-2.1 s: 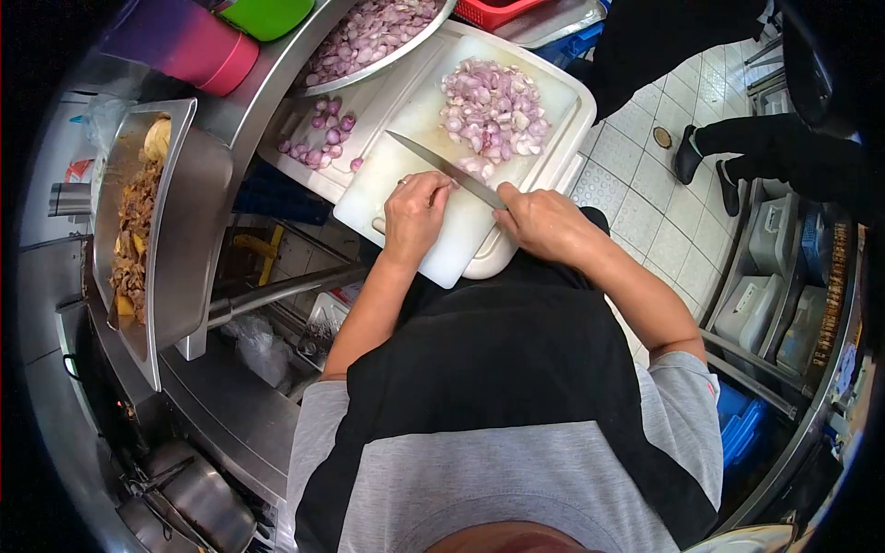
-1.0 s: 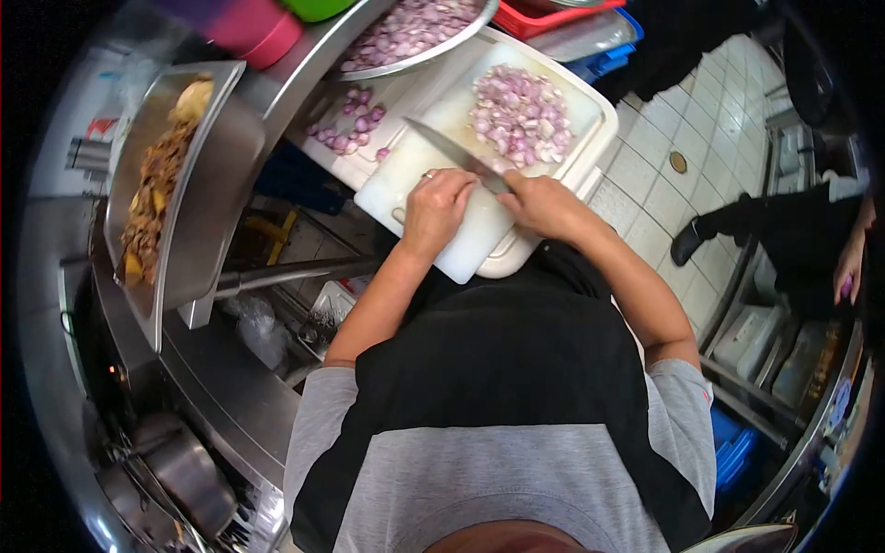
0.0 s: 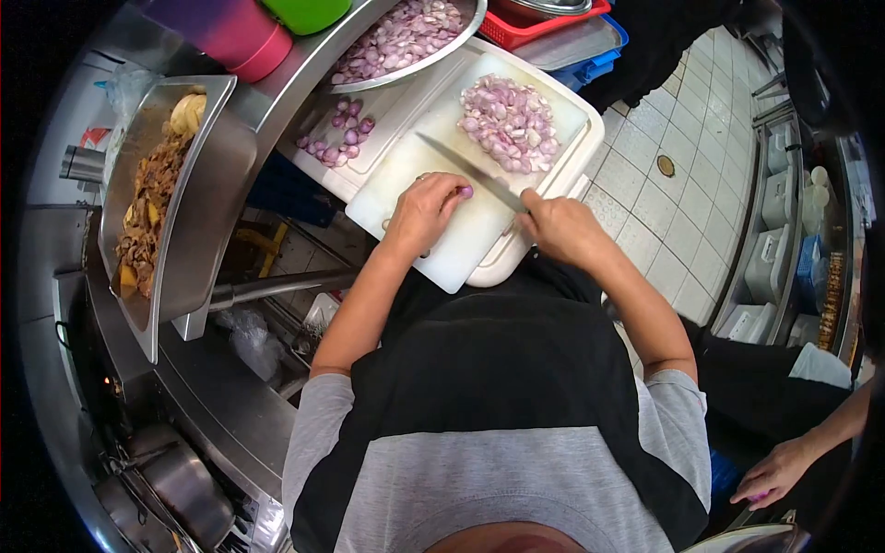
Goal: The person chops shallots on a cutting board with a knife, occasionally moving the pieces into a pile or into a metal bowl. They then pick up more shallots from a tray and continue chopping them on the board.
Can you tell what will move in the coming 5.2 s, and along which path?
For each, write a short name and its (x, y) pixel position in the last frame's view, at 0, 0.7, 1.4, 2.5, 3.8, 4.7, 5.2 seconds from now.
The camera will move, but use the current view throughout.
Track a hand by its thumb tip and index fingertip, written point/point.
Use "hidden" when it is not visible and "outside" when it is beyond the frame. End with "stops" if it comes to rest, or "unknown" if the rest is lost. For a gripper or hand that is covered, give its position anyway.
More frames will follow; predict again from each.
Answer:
black-handled kitchen knife: (495, 187) (482, 185) (489, 189) (491, 195) (476, 183) (477, 196) (469, 192)
right hand: (522, 219)/(534, 207) (508, 218)/(520, 207) (518, 224)/(531, 211) (518, 229)/(534, 218) (491, 212)/(502, 203) (503, 231)/(517, 221) (495, 225)/(509, 213)

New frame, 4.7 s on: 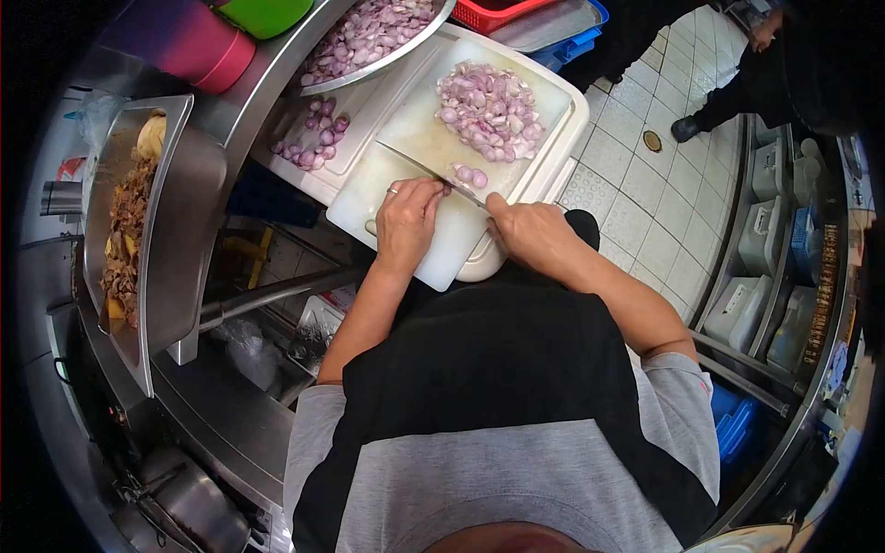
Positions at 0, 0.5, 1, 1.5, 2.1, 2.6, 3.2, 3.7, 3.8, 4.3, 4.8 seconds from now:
black-handled kitchen knife: (460, 189) (452, 186) (449, 185) (451, 179) (496, 171) (466, 176) (463, 177) (460, 177) (460, 176) (462, 188) (473, 197)
right hand: (490, 224)/(504, 213) (481, 218)/(495, 205) (479, 214)/(491, 200) (476, 209)/(482, 194) (523, 208)/(526, 194) (494, 211)/(501, 196) (495, 209)/(501, 201) (495, 209)/(502, 202) (494, 210)/(501, 203) (496, 223)/(508, 211) (503, 232)/(517, 221)

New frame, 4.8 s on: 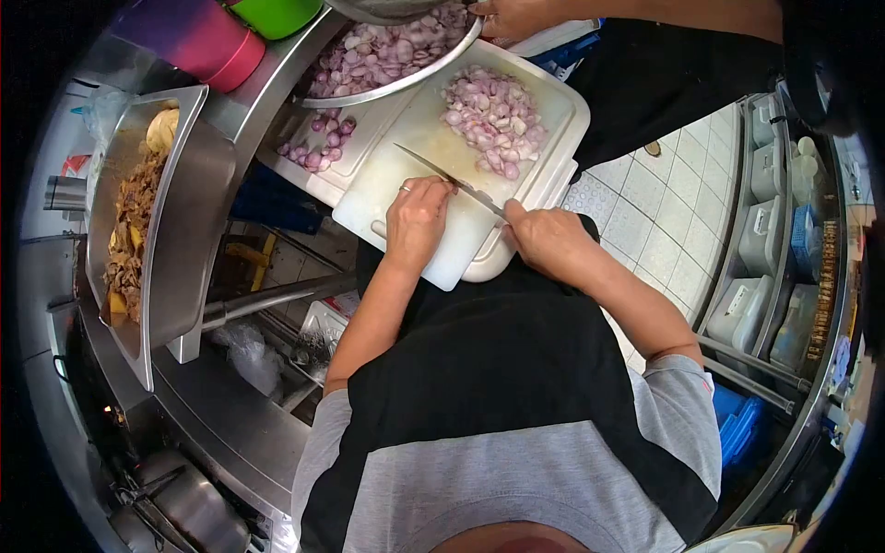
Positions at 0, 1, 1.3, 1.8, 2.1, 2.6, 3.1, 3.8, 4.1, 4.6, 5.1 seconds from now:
black-handled kitchen knife: (478, 196) (469, 192) (475, 195) (467, 190) (483, 200) (469, 193) (487, 167) (493, 158) (495, 157) (496, 177) (481, 194)
peeled purple shallot: hidden hidden hidden hidden hidden hidden hidden hidden (343, 129) (452, 186) (454, 190)
left hand: (445, 196)/(449, 188) (446, 196)/(448, 189) (444, 196)/(446, 189) (445, 196)/(445, 191) (446, 196)/(446, 192) (448, 196)/(446, 190) (414, 164)/(409, 152) (326, 147)/(325, 139) (340, 144)/(346, 133) (447, 198)/(451, 192) (449, 199)/(452, 190)
right hand: (509, 230)/(522, 220) (497, 226)/(509, 216) (504, 230)/(517, 219) (492, 219)/(505, 207) (510, 232)/(526, 221) (497, 227)/(511, 217) (530, 206)/(540, 193) (530, 186)/(541, 177) (529, 190)/(541, 179) (526, 208)/(539, 197) (513, 226)/(527, 217)

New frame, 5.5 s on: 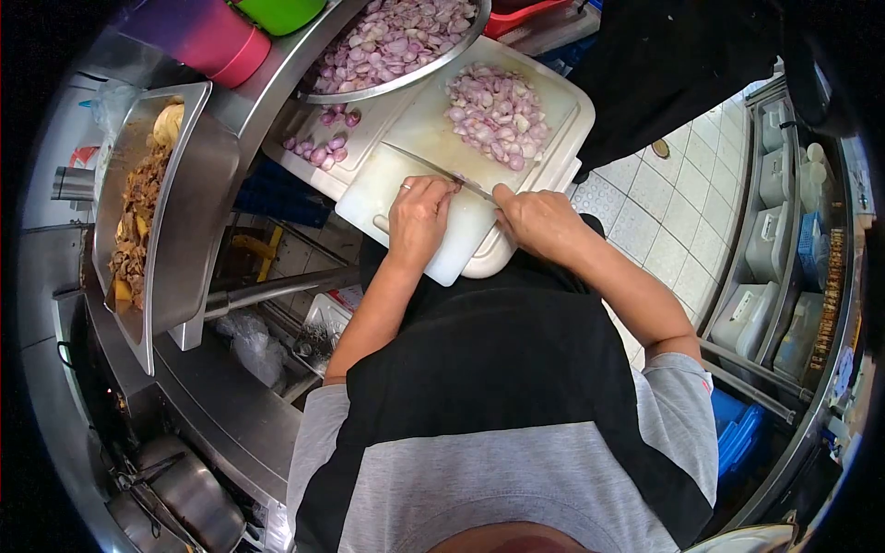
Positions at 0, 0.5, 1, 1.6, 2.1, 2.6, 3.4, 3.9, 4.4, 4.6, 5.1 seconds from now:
black-handled kitchen knife: (467, 184) (464, 182) (466, 186) (478, 182) (478, 192) (472, 189) (479, 166) (489, 157) (485, 165) (473, 169) (480, 177)
left hand: (448, 197)/(451, 188) (449, 196)/(450, 188) (450, 197)/(449, 191) (449, 190)/(447, 181) (449, 194)/(452, 187) (450, 193)/(449, 190) (450, 175)/(450, 169) (502, 224)/(520, 207) (499, 234)/(504, 225) (494, 242)/(500, 232) (486, 140)/(490, 130)
right hand: (501, 215)/(513, 203) (505, 213)/(511, 206) (504, 219)/(514, 209) (508, 214)/(522, 203) (506, 226)/(522, 215) (500, 225)/(512, 214) (502, 187)/(514, 178) (521, 182)/(531, 168) (514, 199)/(518, 183) (510, 203)/(508, 184) (543, 168)/(552, 160)

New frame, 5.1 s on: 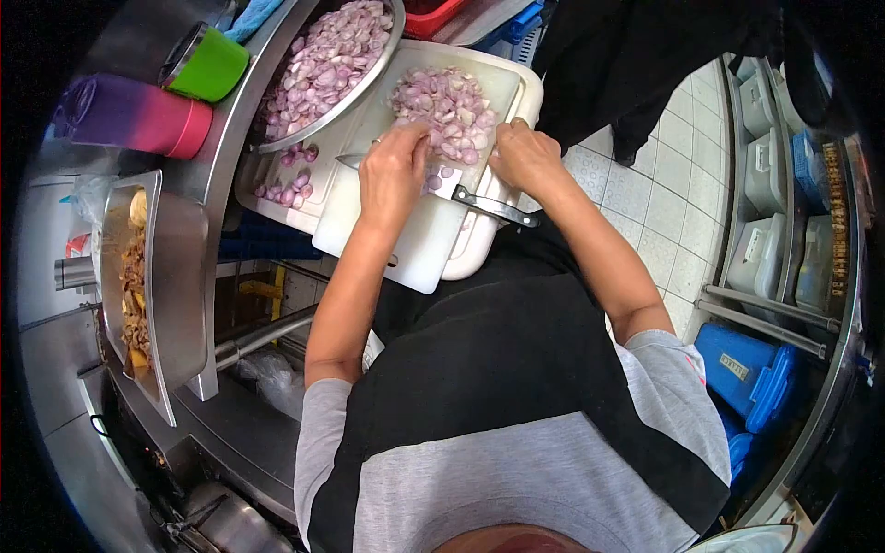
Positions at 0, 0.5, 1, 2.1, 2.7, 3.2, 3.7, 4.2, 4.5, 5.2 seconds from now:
black-handled kitchen knife: (434, 184) (434, 184) (434, 184) (419, 177) (419, 191) (415, 193) (400, 185) (420, 203) (443, 166) (414, 190)
peeled purple shallot: hidden hidden hidden hidden hidden hidden hidden hidden (306, 159) (395, 191)
left hand: (426, 145)/(426, 133) (458, 236)/(465, 226) (466, 230)/(464, 229) (386, 174)/(387, 161) (395, 213)/(399, 197) (400, 217)/(402, 196) (396, 214)/(396, 199) (298, 157)/(297, 144) (309, 164)/(306, 150) (392, 203)/(391, 195)
right hand: (498, 154)/(506, 144) (500, 149)/(508, 139) (466, 145)/(474, 140) (470, 213)/(452, 179) (468, 215)/(468, 193) (455, 216)/(466, 200) (443, 206)/(453, 190) (465, 227)/(476, 209) (480, 191)/(490, 175) (454, 215)/(461, 196)

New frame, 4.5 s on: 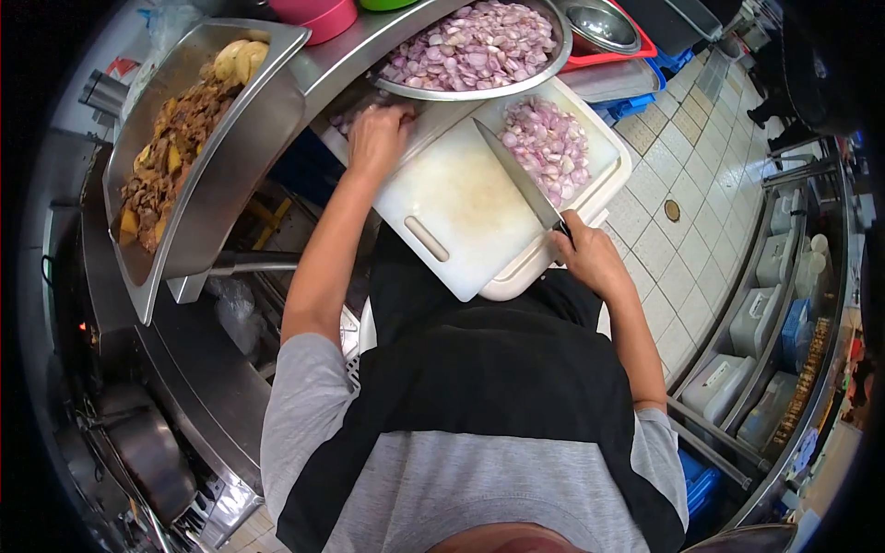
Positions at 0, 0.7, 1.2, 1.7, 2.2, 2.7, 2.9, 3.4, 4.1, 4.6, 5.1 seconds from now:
black-handled kitchen knife: (534, 198) (504, 206) (502, 204) (493, 200) (497, 202) (498, 205) (503, 205) (503, 211) (498, 211) (485, 227) (533, 188)
peeled purple shallot: (407, 118) (482, 196) (484, 195) (482, 196) (486, 200) (486, 201) (485, 202) (483, 201) (482, 201) hidden hidden
left hand: (408, 124)/(411, 110) (474, 205)/(477, 197) (479, 206)/(480, 201) (478, 205)/(478, 201) (478, 207)/(482, 196) (476, 212)/(481, 205) (477, 212)/(483, 207) (474, 210)/(480, 203) (475, 210)/(478, 204) (393, 105)/(387, 98) (387, 115)/(385, 105)
right hand: (554, 237)/(567, 227) (527, 246)/(540, 233) (522, 243)/(537, 232) (511, 238)/(526, 230) (516, 239)/(531, 229) (520, 245)/(533, 234) (522, 242)/(538, 233) (519, 250)/(535, 241) (516, 250)/(532, 241) (518, 263)/(529, 250) (551, 225)/(565, 220)

